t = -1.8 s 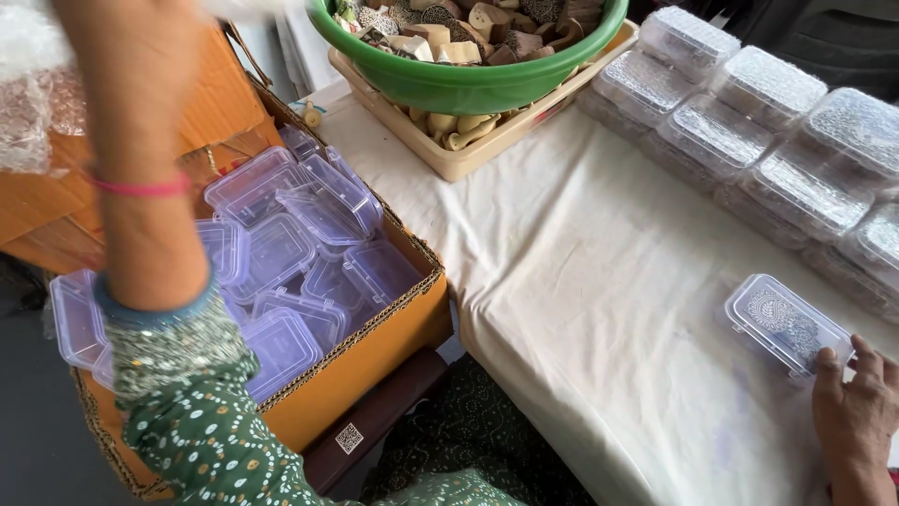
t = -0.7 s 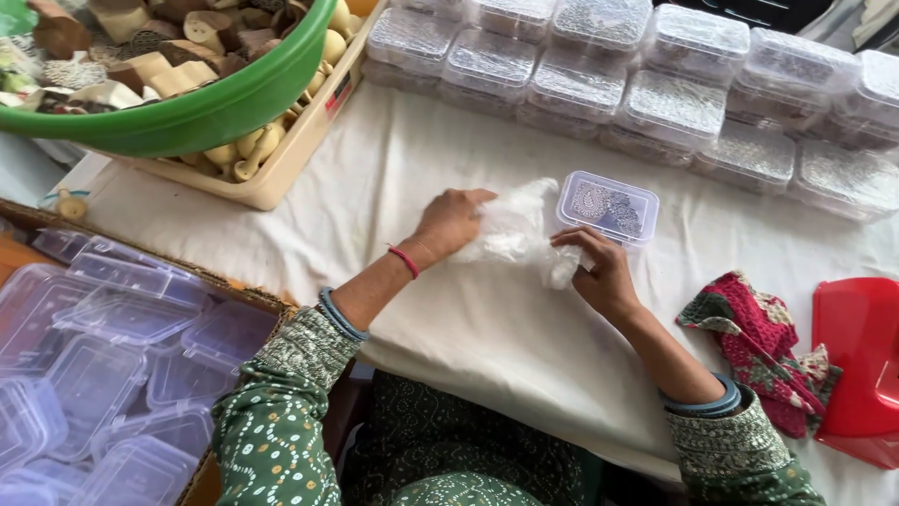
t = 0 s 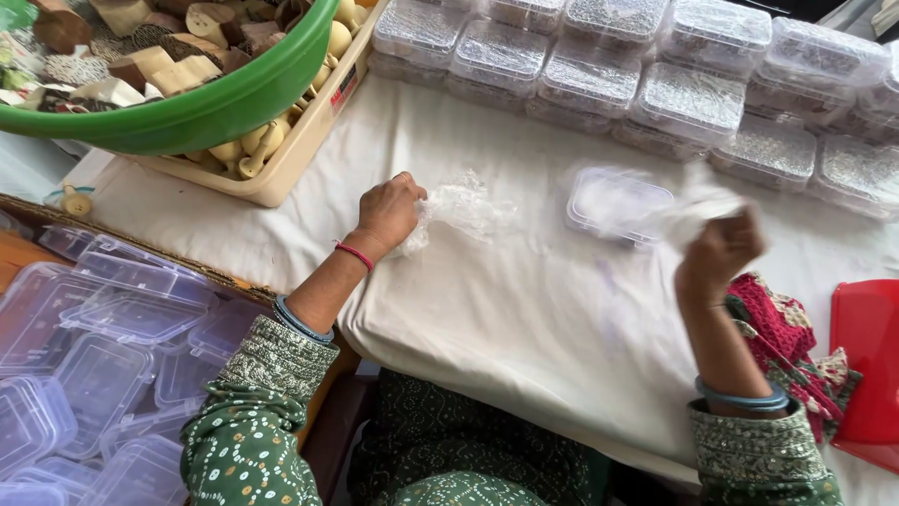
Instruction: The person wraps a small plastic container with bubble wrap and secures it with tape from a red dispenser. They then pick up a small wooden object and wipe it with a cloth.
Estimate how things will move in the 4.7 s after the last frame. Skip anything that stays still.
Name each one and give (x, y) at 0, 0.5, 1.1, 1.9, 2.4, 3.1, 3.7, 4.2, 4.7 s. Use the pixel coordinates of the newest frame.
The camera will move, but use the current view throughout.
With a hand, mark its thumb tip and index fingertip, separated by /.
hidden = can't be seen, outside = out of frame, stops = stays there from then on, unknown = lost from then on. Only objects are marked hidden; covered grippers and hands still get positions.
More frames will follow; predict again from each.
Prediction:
clear bubble wrap sheet: (457, 214) (509, 245) (509, 245) (520, 224) (517, 232) (504, 241) (514, 231) (522, 229) (562, 211)
crumpled bubble wrap scrap: (681, 211) (620, 204) (540, 221) (225, 234) (262, 303) (241, 323) (251, 300) (235, 306) (232, 318)
left hand: (407, 203)/(423, 199) (482, 263)/(491, 186) (530, 242)/(530, 200) (206, 259)/(199, 186) (244, 329)/(241, 305) (255, 342)/(212, 291) (266, 324)/(245, 325) (254, 338)/(251, 328) (521, 265)/(503, 189)
right hand: (713, 208)/(710, 210) (652, 224)/(656, 199) (581, 243)/(565, 223) (584, 226)/(569, 207) (567, 228)/(562, 217) (543, 243)/(544, 227) (557, 232)/(559, 216) (567, 222)/(568, 211) (597, 212)/(593, 190)

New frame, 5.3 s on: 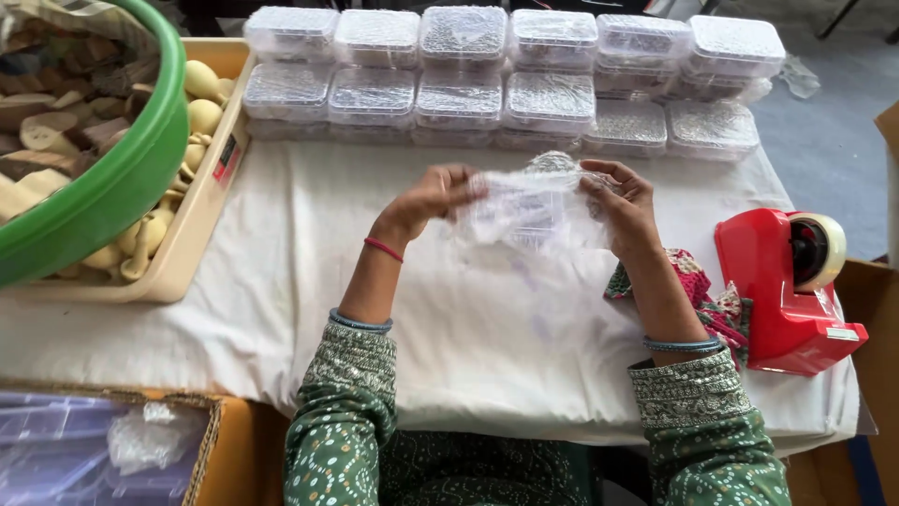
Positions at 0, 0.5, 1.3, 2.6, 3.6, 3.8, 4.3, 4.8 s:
clear bubble wrap sheet: (531, 205) (518, 199) (526, 213) (502, 187) (508, 188) (508, 193) (519, 194) (506, 208)
left hand: (483, 190)/(481, 187) (451, 163)/(451, 165) (501, 196)/(510, 191) (415, 168)/(416, 162) (452, 170)/(446, 168) (447, 166)/(434, 172) (452, 171)/(456, 153) (467, 199)/(449, 159)
right hand: (581, 184)/(579, 167) (586, 177)/(588, 169) (551, 205)/(549, 201) (579, 182)/(575, 180) (575, 224)/(571, 207) (595, 173)/(595, 175) (603, 163)/(596, 170) (563, 177)/(574, 151)

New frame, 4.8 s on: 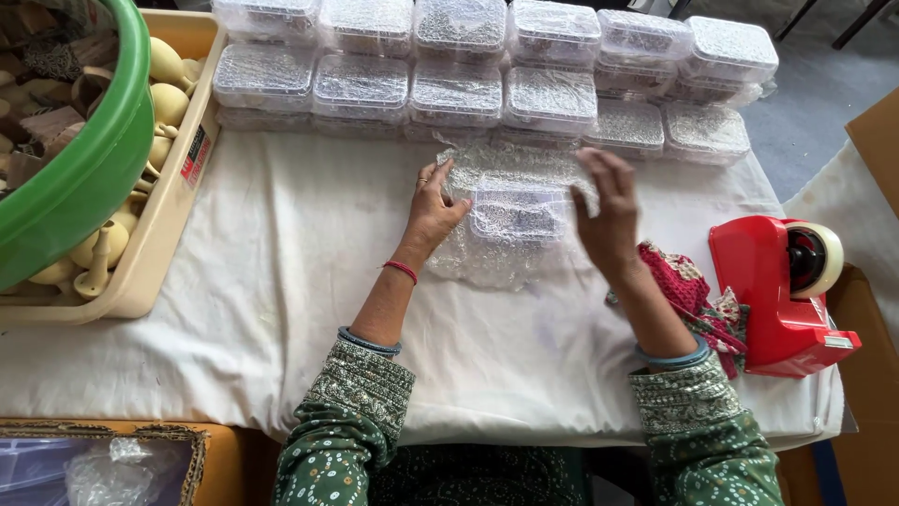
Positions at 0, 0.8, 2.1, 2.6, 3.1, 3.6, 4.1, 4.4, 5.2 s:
left hand: (470, 201)/(450, 157) (523, 224)/(512, 181) (525, 238)/(506, 182) (525, 241)/(505, 183) (521, 249)/(500, 176) (498, 253)/(478, 170) (507, 237)/(496, 159) (503, 259)/(487, 169) (501, 244)/(483, 174)
right hand: (577, 181)/(588, 154) (566, 194)/(568, 171) (583, 186)/(579, 183) (590, 184)/(593, 187) (601, 202)/(620, 181) (515, 221)/(530, 174) (525, 254)/(540, 172) (532, 261)/(550, 170) (534, 254)/(554, 169)

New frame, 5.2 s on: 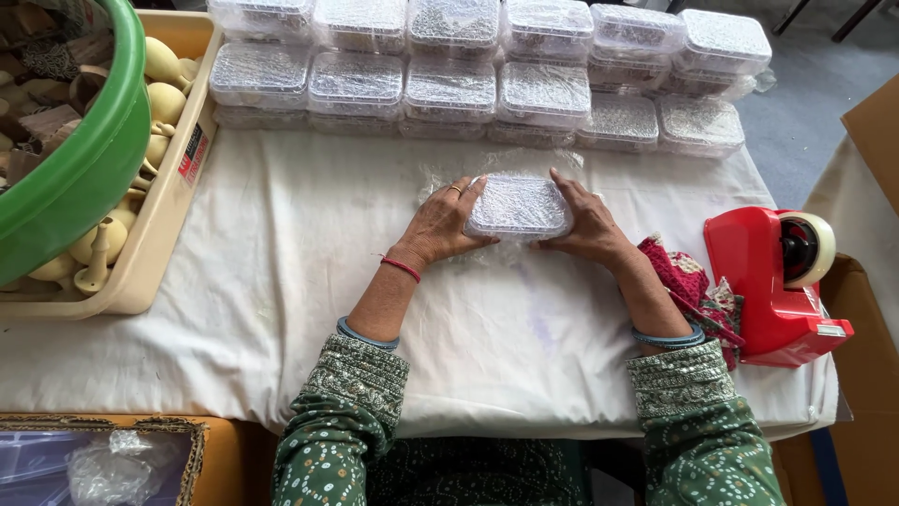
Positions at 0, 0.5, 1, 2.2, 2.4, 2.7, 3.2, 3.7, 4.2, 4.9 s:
small clear lidded plastic container with wooden blocks: (518, 207) (525, 210) (530, 201) (528, 204) (520, 213) (525, 220) stops
clear bubble wrap sheet: (514, 207) (516, 215) (518, 220) (518, 220) (518, 220) (518, 220) (514, 225) (503, 241) (509, 232) (501, 217)
left hand: (499, 245)/(481, 175) (446, 164)/(462, 177) (436, 158)/(436, 156) (483, 205)/(487, 185) (499, 217)/(497, 186) (509, 249)/(506, 200) (512, 250)/(508, 202) (511, 250)/(518, 180) (512, 250)/(518, 206) (526, 238)/(518, 209)
right hand: (532, 254)/(553, 169) (603, 163)/(570, 188) (604, 171)/(615, 169) (539, 237)/(553, 174) (534, 246)/(538, 182) (550, 219)/(554, 181) (529, 175)/(544, 159) (531, 217)/(531, 211) (558, 208)/(558, 190) (544, 245)/(555, 246)

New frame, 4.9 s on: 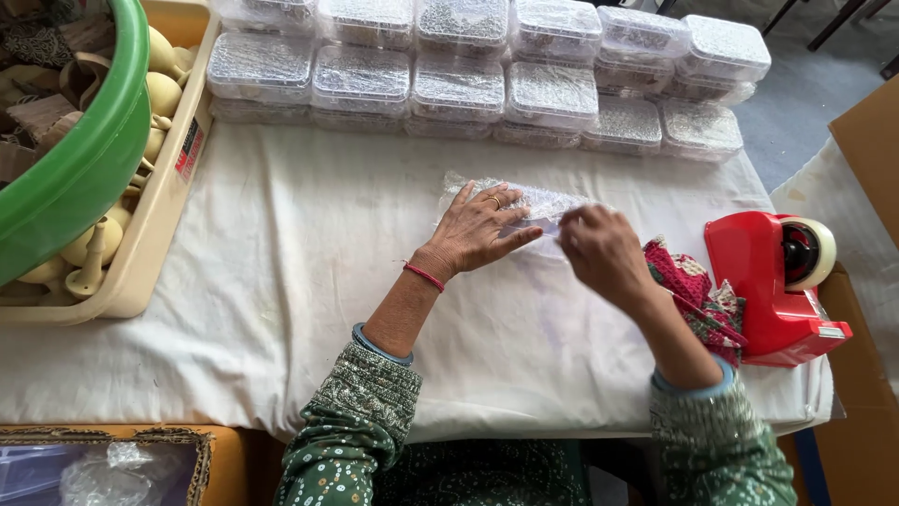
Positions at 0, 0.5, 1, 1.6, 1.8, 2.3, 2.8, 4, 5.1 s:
small clear lidded plastic container with wooden blocks: (531, 225) (534, 222) (524, 220) (511, 215) (507, 216) (507, 217) (532, 224) (530, 226) (522, 226)
clear bubble wrap sheet: (525, 218) (529, 213) (527, 211) (516, 213) (510, 216) (511, 216) (550, 219) (542, 217) (524, 224)
left hand: (537, 237)/(526, 208) (526, 223)/(523, 217) (514, 212)/(511, 203) (496, 236)/(492, 209) (471, 210)/(458, 206) (426, 151)/(420, 155) (539, 243)/(533, 204) (547, 248)/(550, 214) (503, 202)/(495, 164)
right hand: (553, 244)/(564, 245) (547, 226)/(552, 197) (550, 200)/(556, 198) (522, 213)/(530, 183) (522, 213)/(530, 183) (523, 211)/(527, 188) (586, 195)/(582, 175) (610, 235)/(594, 214) (541, 233)/(542, 218)

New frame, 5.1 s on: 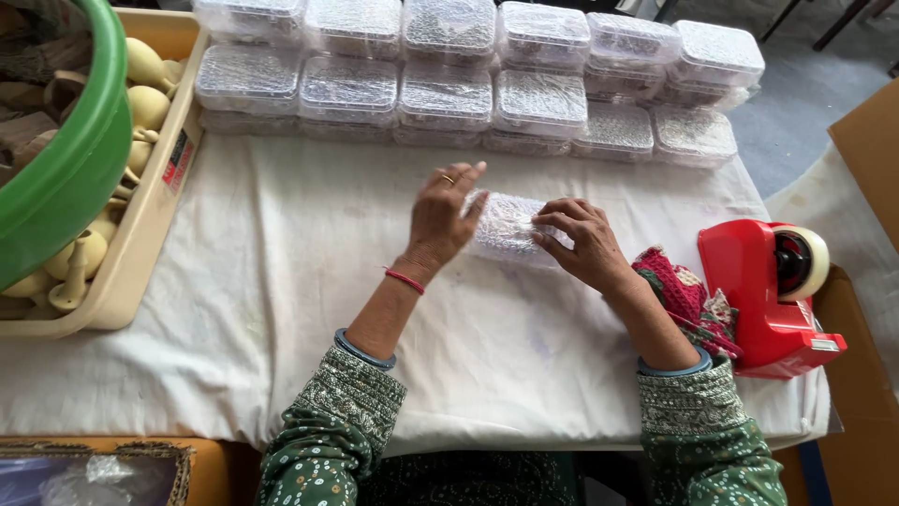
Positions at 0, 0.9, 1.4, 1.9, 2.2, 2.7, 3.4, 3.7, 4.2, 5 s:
left hand: (495, 207)/(488, 169) (501, 224)/(487, 200) (528, 262)/(515, 223) (534, 264)/(523, 223) (527, 240)/(521, 231) (526, 237)/(519, 233) (509, 236)/(504, 210) (513, 236)/(511, 220) (510, 233)/(509, 227) (500, 236)/(501, 223)
right hand: (533, 238)/(535, 223) (535, 239)/(535, 227) (537, 241)/(542, 228) (544, 231)/(551, 228) (540, 230)/(550, 226) (556, 221)/(559, 196) (526, 243)/(523, 206) (532, 238)/(529, 210) (532, 235)/(530, 229) (858, 347)/(853, 340)

